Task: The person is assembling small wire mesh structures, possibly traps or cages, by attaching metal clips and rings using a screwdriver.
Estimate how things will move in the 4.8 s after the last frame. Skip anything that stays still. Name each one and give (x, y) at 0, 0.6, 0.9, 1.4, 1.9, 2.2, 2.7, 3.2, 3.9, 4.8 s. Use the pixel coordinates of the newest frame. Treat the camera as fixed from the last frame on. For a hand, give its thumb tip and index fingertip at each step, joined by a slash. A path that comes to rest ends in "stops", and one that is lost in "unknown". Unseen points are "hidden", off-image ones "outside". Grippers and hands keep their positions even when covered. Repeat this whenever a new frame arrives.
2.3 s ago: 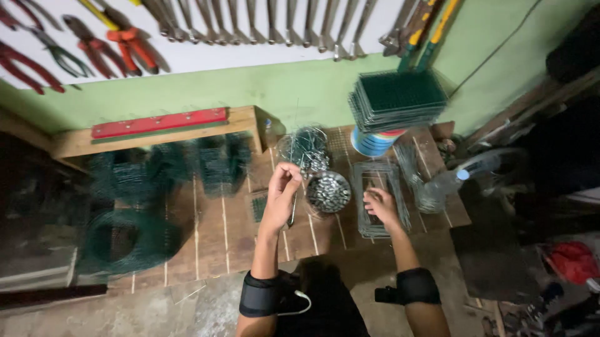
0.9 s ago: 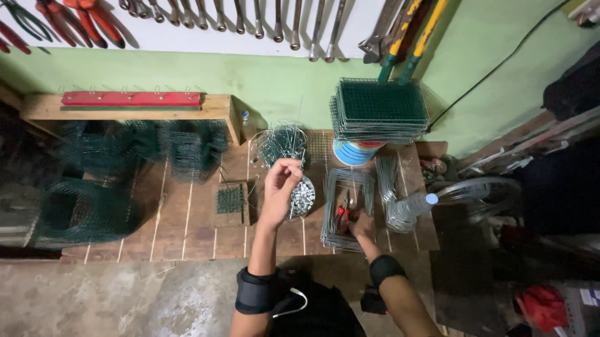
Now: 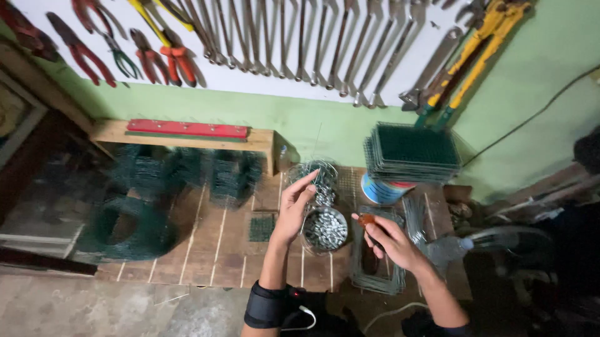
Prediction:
thin bent metal wire: (314, 176) (282, 176) (276, 178) (277, 184) (275, 181) (275, 182) (273, 184) (271, 186) stops
screwdriver with orange and black handle: (366, 220) (335, 200) (329, 202) (328, 201) (326, 198) (327, 198) (326, 202) (324, 204) (322, 205) (316, 204)
left hand: (313, 189)/(316, 173) (281, 186)/(285, 170) (274, 187)/(279, 171) (275, 192)/(281, 178) (272, 191)/(278, 177) (272, 192)/(279, 178) (271, 191)/(278, 182) (269, 191)/(277, 184) stops
right hand: (369, 227)/(356, 216) (336, 211)/(333, 190) (328, 213)/(327, 192) (329, 213)/(321, 192) (332, 205)/(319, 189) (333, 200)/(321, 185) (332, 200)/(319, 196) (331, 206)/(317, 197) (329, 207)/(318, 199) (320, 216)/(313, 195)

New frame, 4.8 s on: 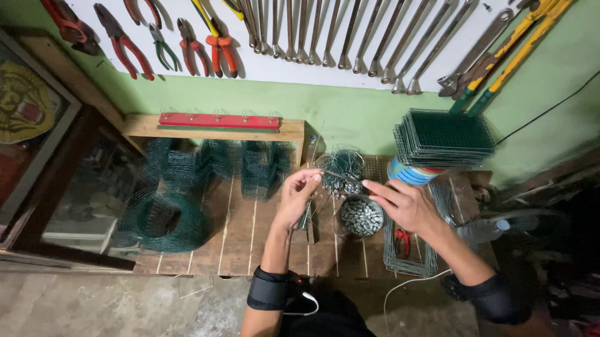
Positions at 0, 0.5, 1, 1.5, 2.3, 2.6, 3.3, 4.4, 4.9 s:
thin bent metal wire: (316, 175) (313, 172) (312, 173) (314, 173) (314, 172) (313, 169) (320, 165) (347, 147) (352, 146)
screwdriver with orange and black handle: (369, 190) (370, 198) (369, 195) (371, 196) (372, 199) (379, 202) (379, 173) hidden hidden
small red-handled needle-nose pliers: (403, 238) (403, 238) (403, 238) (403, 238) (403, 238) (403, 238) (403, 238) (403, 238) (400, 225)
left hand: (318, 178)/(323, 173) (314, 177)/(319, 173) (315, 176)/(319, 173) (318, 176)/(320, 178) (318, 176)/(321, 176) (317, 172)/(319, 170) (340, 197)/(335, 167) (379, 178)/(344, 144) (386, 175)/(348, 146)
right hand: (374, 201)/(365, 181) (382, 202)/(360, 189) (380, 201)/(362, 185) (379, 207)/(365, 189) (379, 209)/(361, 189) (377, 210)/(375, 201) (353, 185)/(366, 179) (397, 235)/(410, 240) (380, 230)/(389, 235)

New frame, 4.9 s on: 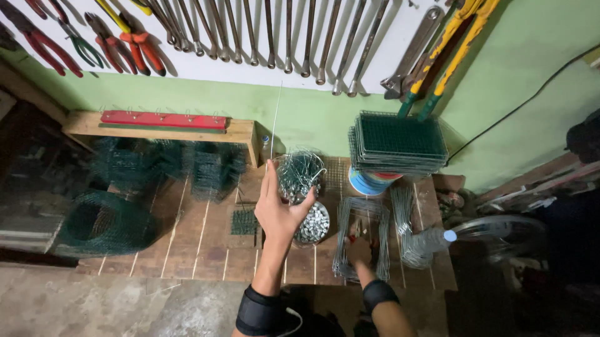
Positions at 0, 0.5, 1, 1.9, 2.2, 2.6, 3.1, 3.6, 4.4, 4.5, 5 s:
thin bent metal wire: (272, 157) (272, 158) (279, 153) (211, 159) (198, 160) (166, 169) (153, 176) (161, 169) (224, 154) (228, 154) (252, 155)
small red-handled needle-nose pliers: (356, 235) (366, 233) (309, 253) (258, 274) (258, 274) (258, 274) (258, 274) (270, 259) (300, 203) (307, 201) (317, 203)
left hand: (312, 189)/(266, 157) (311, 193)/(267, 158) (313, 186)/(274, 150) (252, 191)/(205, 156) (238, 195)/(194, 159) (205, 208)/(162, 169) (191, 213)/(148, 175) (200, 207)/(157, 168) (259, 194)/(219, 152) (262, 193)/(224, 152) (284, 198)/(250, 153)
right hand: (345, 237)/(356, 243) (368, 227)/(368, 232) (354, 200)/(363, 203) (314, 237)/(314, 239) (279, 259)/(276, 256) (275, 269)/(257, 266) (281, 265)/(274, 259) (282, 261)/(284, 253) (319, 220)/(313, 221) (329, 216)/(320, 214) (334, 215)/(322, 212)

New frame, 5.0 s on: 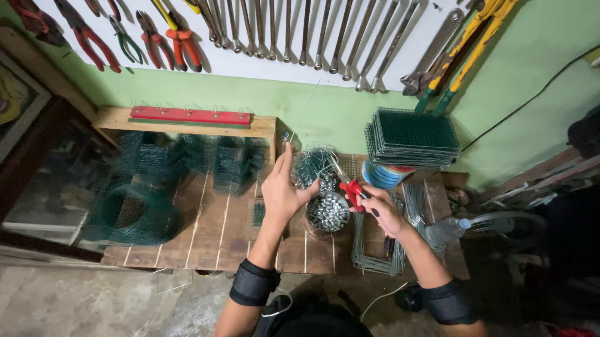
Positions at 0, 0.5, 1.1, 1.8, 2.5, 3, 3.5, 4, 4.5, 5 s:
thin bent metal wire: (290, 142) (303, 150) (315, 156) (316, 166) (319, 174) (326, 177) (321, 178) (296, 175) (301, 177) (297, 175)
screwdriver with orange and black handle: (389, 239) (389, 239) (389, 239) (389, 239) hidden hidden hidden (383, 236) (374, 226) (344, 209)
small red-handled needle-nose pliers: (351, 187) (356, 185) (365, 192) (379, 197) (370, 227) (371, 230) (376, 240) stops
left hand: (319, 183)/(287, 141) (326, 185)/(298, 145) (329, 189)/(310, 152) (330, 184)/(308, 163) (335, 192)/(316, 170) (329, 185)/(329, 174) (327, 188)/(331, 184) (313, 185)/(318, 187) (303, 182)/(308, 170) (297, 178)/(305, 163)
right hand: (364, 199)/(352, 197) (367, 200)/(356, 192) (377, 208)/(363, 203) (383, 206)/(375, 203) (374, 228)/(371, 235) (368, 233)/(375, 230) (379, 241)/(386, 234) (377, 239)/(387, 234) (374, 233)/(370, 230) (346, 214)/(337, 214)

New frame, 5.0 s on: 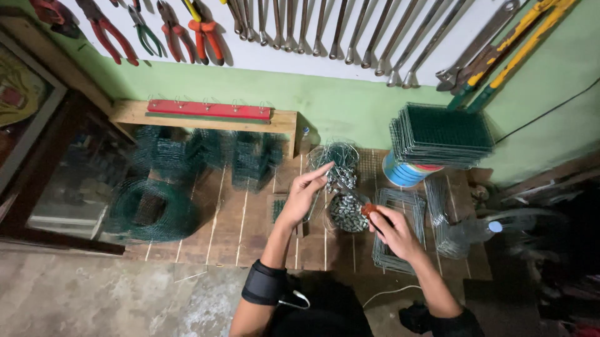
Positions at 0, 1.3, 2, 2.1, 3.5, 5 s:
thin bent metal wire: (323, 175) (316, 175) (312, 177) (312, 177) (317, 180) (316, 175)
screwdriver with orange and black handle: (368, 209) (358, 216) (355, 209) (355, 209) (363, 204) (366, 193)
left hand: (324, 178)/(332, 163) (316, 180)/(323, 165) (313, 179)/(319, 169) (314, 179)/(319, 171) (319, 181)/(325, 175) (318, 173)/(323, 168)
right hand: (373, 216)/(362, 214) (372, 208)/(351, 221) (365, 211)/(352, 217) (364, 211)/(353, 216) (369, 207)/(360, 191) (369, 201)/(365, 184)

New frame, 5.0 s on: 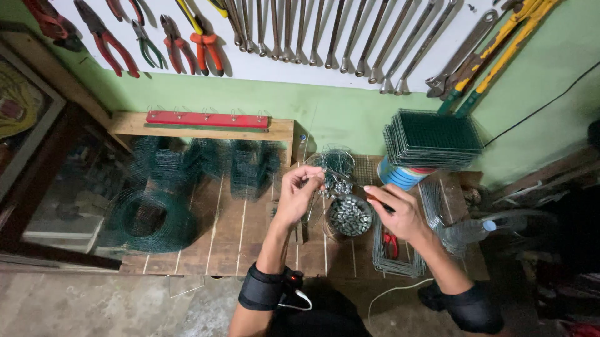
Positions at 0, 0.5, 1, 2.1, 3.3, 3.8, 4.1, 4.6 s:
thin bent metal wire: (319, 180) (323, 178) (328, 174) (338, 163) (367, 179) (368, 176) (366, 177) (362, 174)
screwdriver with orange and black handle: (369, 194) (379, 183) (378, 186) (411, 174) (431, 178) (438, 179) stops
left hand: (320, 177)/(325, 173) (329, 175)/(334, 171) (329, 179)/(335, 168) (379, 187)/(377, 174) (375, 181)/(373, 157) (377, 192)/(369, 160) (372, 191)/(367, 167) (363, 185)/(360, 173)
right hand: (371, 203)/(366, 187) (384, 185)/(371, 180) (378, 186)/(373, 177) (382, 179)/(397, 179) (407, 179)/(419, 181) stops

